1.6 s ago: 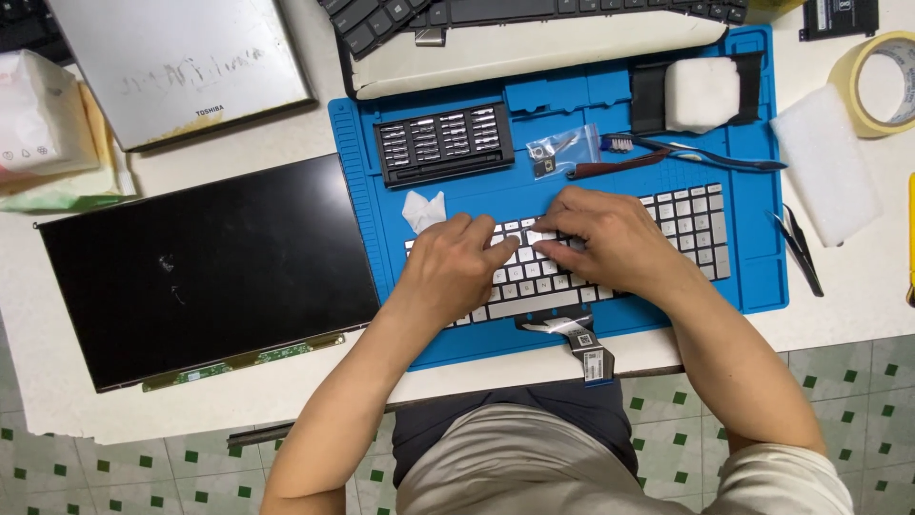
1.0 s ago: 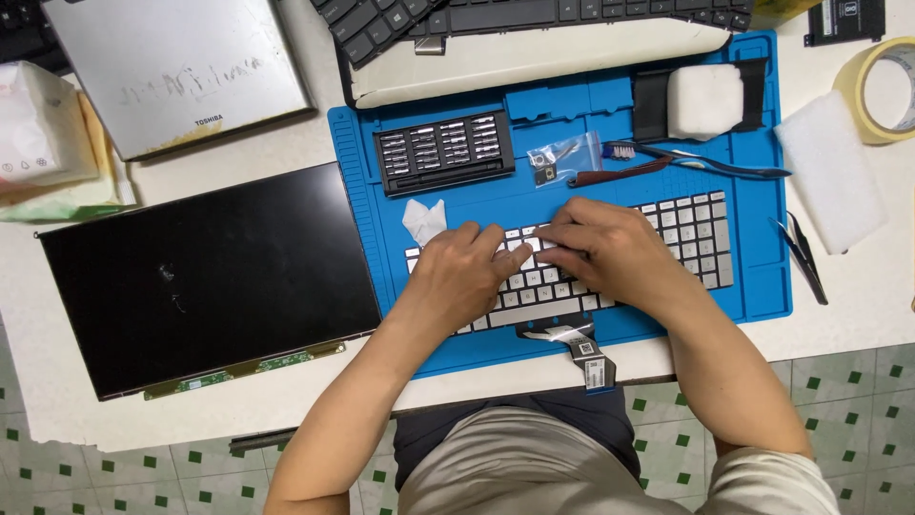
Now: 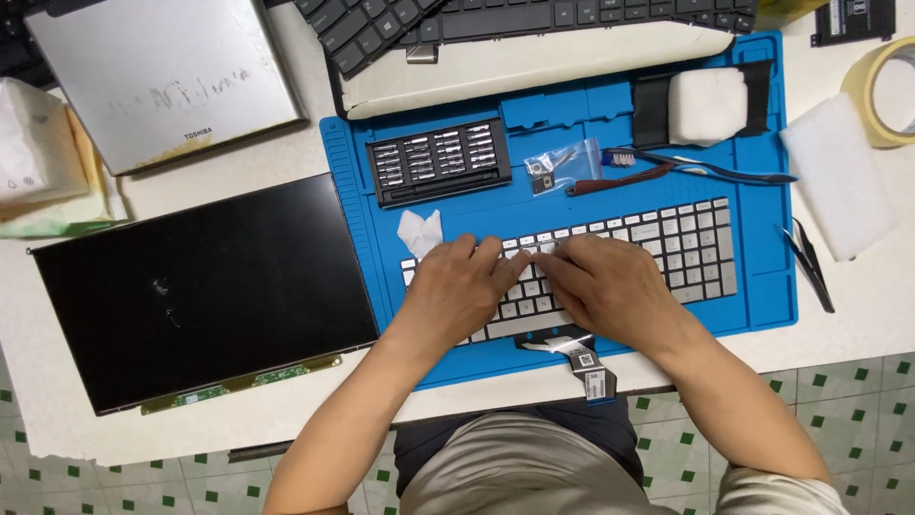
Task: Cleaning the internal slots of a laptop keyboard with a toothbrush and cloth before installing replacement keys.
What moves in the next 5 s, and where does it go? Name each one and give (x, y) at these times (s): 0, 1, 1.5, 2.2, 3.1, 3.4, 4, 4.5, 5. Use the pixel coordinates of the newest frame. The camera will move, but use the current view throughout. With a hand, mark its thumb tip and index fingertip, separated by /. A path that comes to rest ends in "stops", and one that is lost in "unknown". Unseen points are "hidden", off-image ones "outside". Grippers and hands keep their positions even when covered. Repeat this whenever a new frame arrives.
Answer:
small silver keycap: (532, 255) (521, 236) (520, 233) (521, 229) (522, 239) stops
left hand: (505, 259)/(526, 251) (500, 259)/(522, 250) (498, 260)/(519, 246) (497, 253)/(520, 244) (435, 249)/(474, 245) (438, 247)/(475, 245) (433, 244)/(473, 244) (427, 241)/(468, 237) (427, 237)/(469, 236)
right hand: (550, 270)/(540, 266) (540, 255)/(535, 255) (542, 261)/(534, 252) (552, 261)/(534, 252) (542, 269)/(542, 262) (540, 271)/(533, 262) (541, 268)/(529, 252) (541, 276)/(531, 255) (540, 280)/(528, 260)

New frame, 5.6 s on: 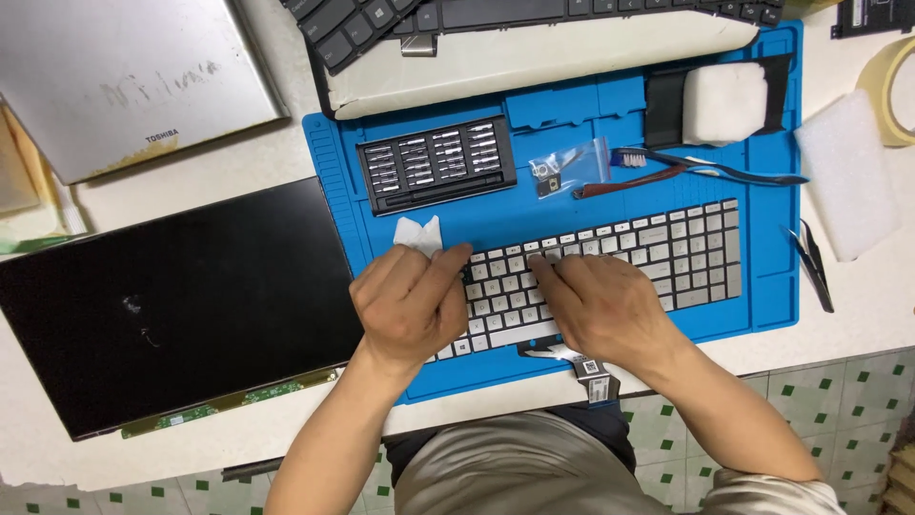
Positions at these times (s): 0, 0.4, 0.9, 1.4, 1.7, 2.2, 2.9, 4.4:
blue and white toothbrush: (706, 167) (706, 167) (727, 165) (631, 275) (626, 279) (640, 265) (627, 280) (676, 282)
small silver keycap: (535, 260) (535, 274) (540, 282) hidden hidden hidden hidden hidden
right hand: (550, 283)/(536, 267) (553, 295)/(536, 280) (745, 182)/(758, 173) (644, 292)/(660, 285) (640, 280)/(660, 294) (657, 267)/(673, 280) (640, 285)/(660, 301) (689, 302)/(697, 303)

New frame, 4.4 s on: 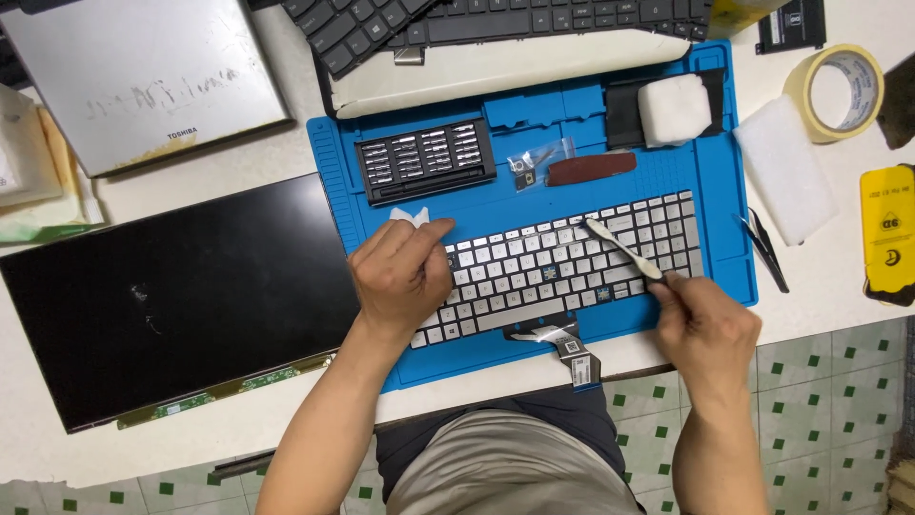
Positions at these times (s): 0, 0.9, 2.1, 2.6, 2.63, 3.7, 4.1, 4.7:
blue and white toothbrush: (648, 267) (611, 292) (571, 303) (657, 293) (646, 295) (599, 298) (625, 294) (674, 279)
right hand: (659, 283)/(667, 284) (616, 315)/(626, 311) (579, 320)/(586, 321) (656, 313)/(667, 311) (644, 316)/(655, 314) (605, 313)/(610, 318) (629, 315)/(638, 320) (674, 299)/(687, 297)

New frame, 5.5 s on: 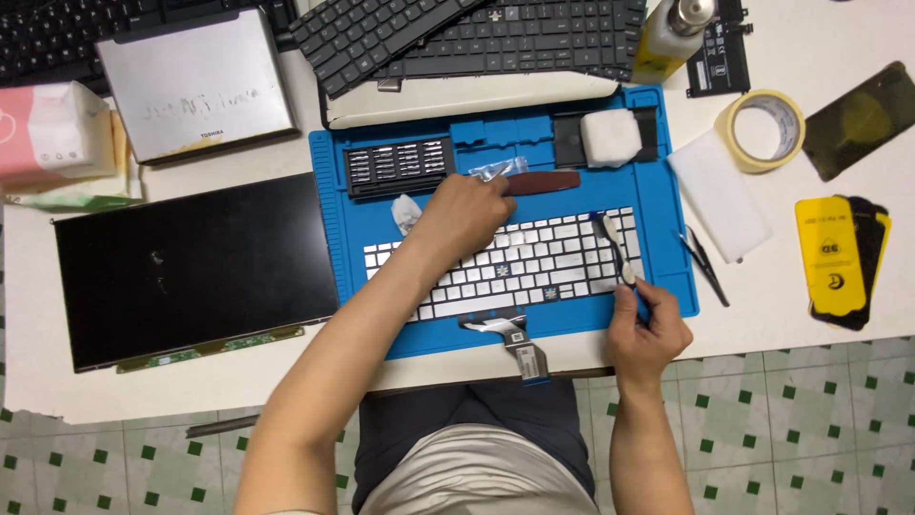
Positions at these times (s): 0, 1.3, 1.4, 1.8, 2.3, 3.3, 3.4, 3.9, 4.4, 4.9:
blue and white toothbrush: (626, 272) (523, 254) (521, 253) (526, 252) (561, 201) (551, 196) stops
small silver keycap: hidden hidden hidden hidden hidden (458, 242) (457, 242) (459, 243) (456, 232) (453, 219)
left hand: (488, 210)/(503, 209) (340, 184)/(363, 198) (328, 185)/(363, 193) (330, 192)/(354, 193) (333, 194)/(355, 198) (345, 193)/(373, 206) (346, 192)/(372, 207) (348, 194)/(375, 209) (349, 194)/(374, 211) (432, 242)/(438, 211)
right hand: (627, 284)/(637, 284) (530, 255)/(528, 248) (527, 252)/(524, 249) (537, 250)/(525, 243) (571, 201)/(566, 191) (458, 248)/(462, 239) (459, 247)/(465, 239) (467, 240)/(466, 240) (461, 244)/(466, 245) (456, 231)/(459, 226)

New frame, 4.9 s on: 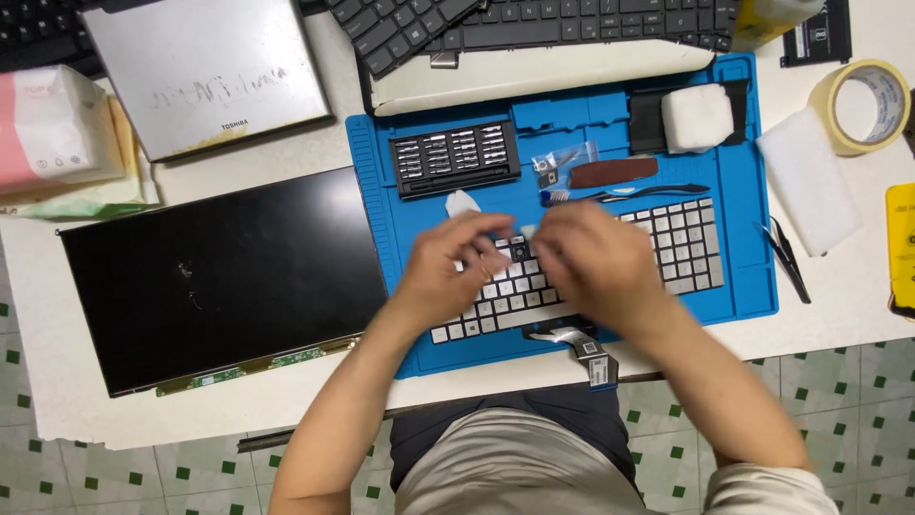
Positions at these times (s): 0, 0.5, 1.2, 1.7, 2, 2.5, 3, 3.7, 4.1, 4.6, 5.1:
blue and white toothbrush: (625, 195) (625, 195) (617, 200) (619, 187) (590, 209) (587, 218) (594, 212) (596, 211) (594, 214) (603, 210) (595, 209)
small silver keycap: (528, 230) (490, 248) (472, 258) (490, 211) (492, 196) (497, 198) (499, 200) (501, 201) (503, 203) (499, 198) (494, 195)
left hand: (504, 257)/(511, 223) (485, 251)/(496, 233) (466, 256)/(487, 262) (488, 211)/(505, 203) (490, 196)/(503, 188) (494, 199)/(508, 193) (498, 196)/(510, 192) (496, 199)/(511, 192) (507, 202)/(520, 197) (496, 196)/(511, 189) (489, 192)/(505, 188)
right hand: (531, 244)/(536, 239) (495, 271)/(494, 261) (626, 205)/(628, 191) (630, 189)/(610, 178) (601, 208)/(590, 207) (595, 216)/(587, 217) (605, 211)/(596, 208) (608, 216)/(599, 214) (603, 217)/(594, 217) (620, 208)/(611, 216) (616, 206)/(603, 210)

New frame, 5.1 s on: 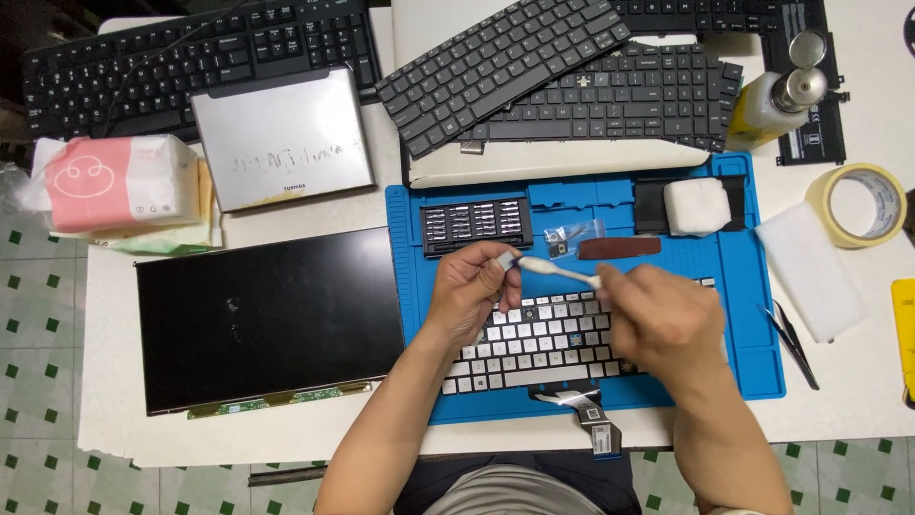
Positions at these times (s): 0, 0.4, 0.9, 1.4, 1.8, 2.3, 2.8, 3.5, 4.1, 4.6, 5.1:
blue and white toothbrush: (593, 280) (589, 287) (587, 284) (585, 291) (582, 295) (619, 280) (870, 134) (881, 143) (784, 210) (598, 293) (581, 292)
right hand: (611, 279)/(600, 282) (603, 286)/(595, 290) (594, 283)/(594, 289) (591, 291)/(595, 299) (589, 296)/(589, 304) (642, 279)/(638, 304) (882, 140)/(899, 145) (900, 146)/outside (813, 199)/(812, 208) (601, 293)/(598, 304) (590, 289)/(597, 305)

